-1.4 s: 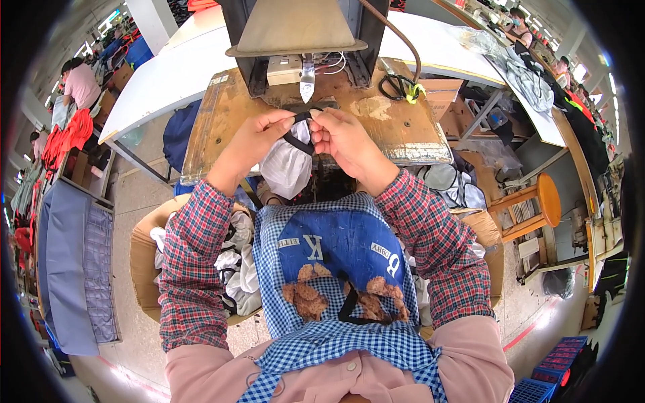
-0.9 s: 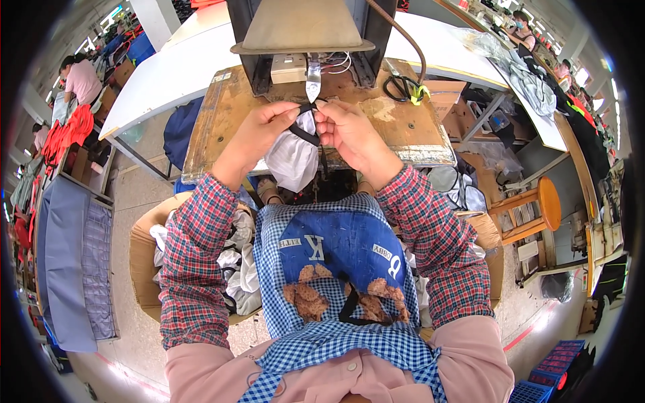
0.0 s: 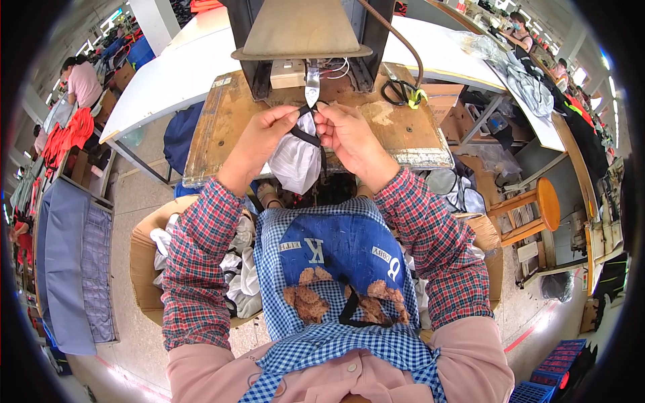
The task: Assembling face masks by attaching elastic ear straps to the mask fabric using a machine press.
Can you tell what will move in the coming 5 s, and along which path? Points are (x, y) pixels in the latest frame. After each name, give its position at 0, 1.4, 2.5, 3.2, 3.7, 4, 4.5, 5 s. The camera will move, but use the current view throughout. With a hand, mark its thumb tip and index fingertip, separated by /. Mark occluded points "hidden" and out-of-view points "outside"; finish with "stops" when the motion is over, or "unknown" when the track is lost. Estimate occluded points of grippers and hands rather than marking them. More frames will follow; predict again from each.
white mask with black trim: (296, 158) (286, 174) (288, 158) (318, 213) (437, 243) (433, 234) (433, 234) hidden
white mask with black trim: hidden hidden hidden hidden hidden (390, 252) (402, 257) (447, 240)
left hand: (297, 116)/(306, 116) (286, 133)/(296, 132) (293, 118)/(298, 119) (328, 164)/(333, 164) (313, 214)/(317, 205) (280, 215)/(282, 208) (280, 218)/(278, 211) (299, 220)/(299, 214)
right hand: (321, 105)/(319, 115) (326, 134)/(322, 136) (324, 114)/(319, 118) (333, 180)/(322, 173) (454, 238)/(454, 238) (390, 258)/(401, 239) (403, 276)/(404, 270) (444, 255)/(447, 246)

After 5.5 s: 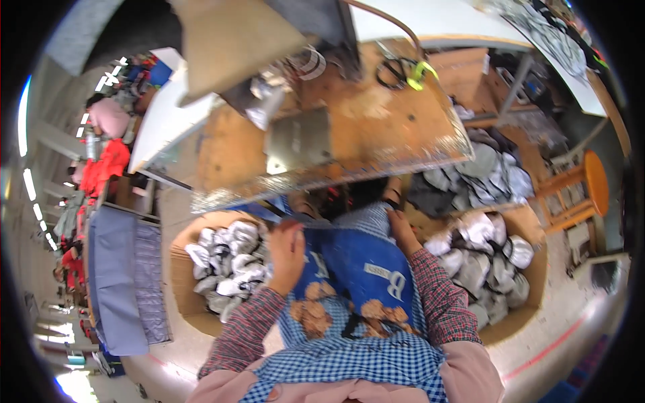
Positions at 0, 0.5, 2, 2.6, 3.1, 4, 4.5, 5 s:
white mask with black trim: hidden hidden hidden (195, 302) (208, 283) (269, 262) (257, 249) (269, 275)
left hand: (300, 236)/(300, 227) (293, 239)/(294, 231) (296, 241)/(296, 233) (220, 290)/(207, 286) (196, 282)/(195, 284) (255, 257)/(259, 254) (264, 274)/(260, 259) (291, 294)/(272, 263)
right hand: (388, 209)/(386, 211) (383, 204)/(373, 207) (390, 204)/(380, 210) (413, 232)/(405, 234) (411, 219)/(409, 215) (293, 262)/(282, 252) (288, 254)/(287, 231) (290, 264)/(286, 256)

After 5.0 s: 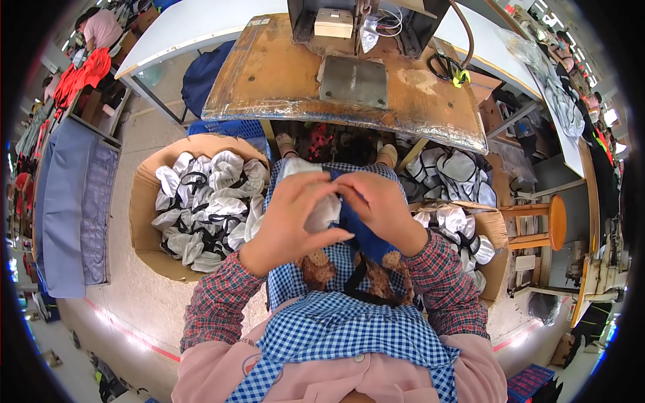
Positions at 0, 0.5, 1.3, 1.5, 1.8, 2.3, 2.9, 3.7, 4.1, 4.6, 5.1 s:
white mask with black trim: (317, 199) (327, 222) (323, 242) (318, 250) (327, 204) (326, 167) (309, 112) (316, 80) (314, 80) (316, 81) (318, 111)
left hand: (339, 226)/(335, 184) (326, 209)/(323, 200) (323, 232)/(332, 223) (339, 234)/(332, 220) (324, 178)/(330, 169) (351, 154)/(341, 137) (318, 92)/(330, 89) (330, 64)/(331, 66) (327, 64)/(340, 65) (328, 65)/(343, 59) (325, 95)/(346, 89)
right hand: (343, 193)/(341, 182) (347, 203)/(346, 198) (359, 231)/(345, 217) (357, 232)/(347, 220) (369, 184)/(369, 181) (362, 146)/(363, 141) (368, 96)/(371, 100) (372, 62)/(369, 68) (373, 61)/(370, 67) (374, 59)/(370, 65) (365, 81)/(356, 89)

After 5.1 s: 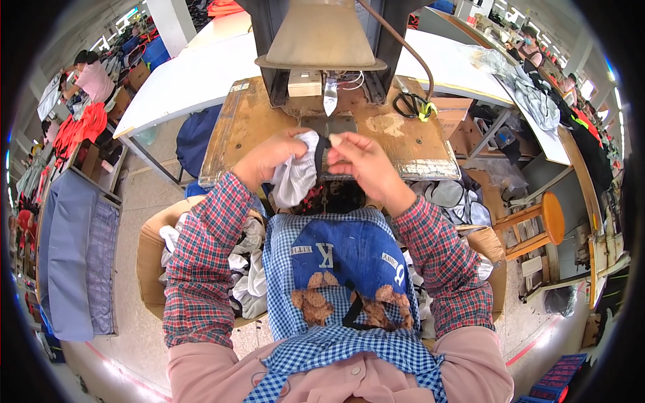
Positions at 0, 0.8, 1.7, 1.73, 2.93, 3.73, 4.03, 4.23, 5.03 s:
white mask with black trim: (298, 171) (317, 220) (305, 194) (307, 191) (316, 159) (316, 158) (315, 156) (315, 157) (310, 166)
left hand: (304, 155)/(322, 146) (312, 197)/(320, 175) (314, 165)/(316, 162) (314, 162)/(316, 159) (319, 126)/(324, 128) (319, 123)/(321, 122) (318, 121)/(322, 124) (317, 121)/(321, 127) (316, 131)/(318, 131)
right hand: (335, 139)/(328, 146) (328, 183)/(322, 187) (334, 158)/(333, 167) (335, 153)/(333, 163) (338, 116)/(335, 122) (339, 114)/(336, 121) (340, 113)/(337, 120) (344, 114)/(339, 122) (337, 129)/(332, 131)

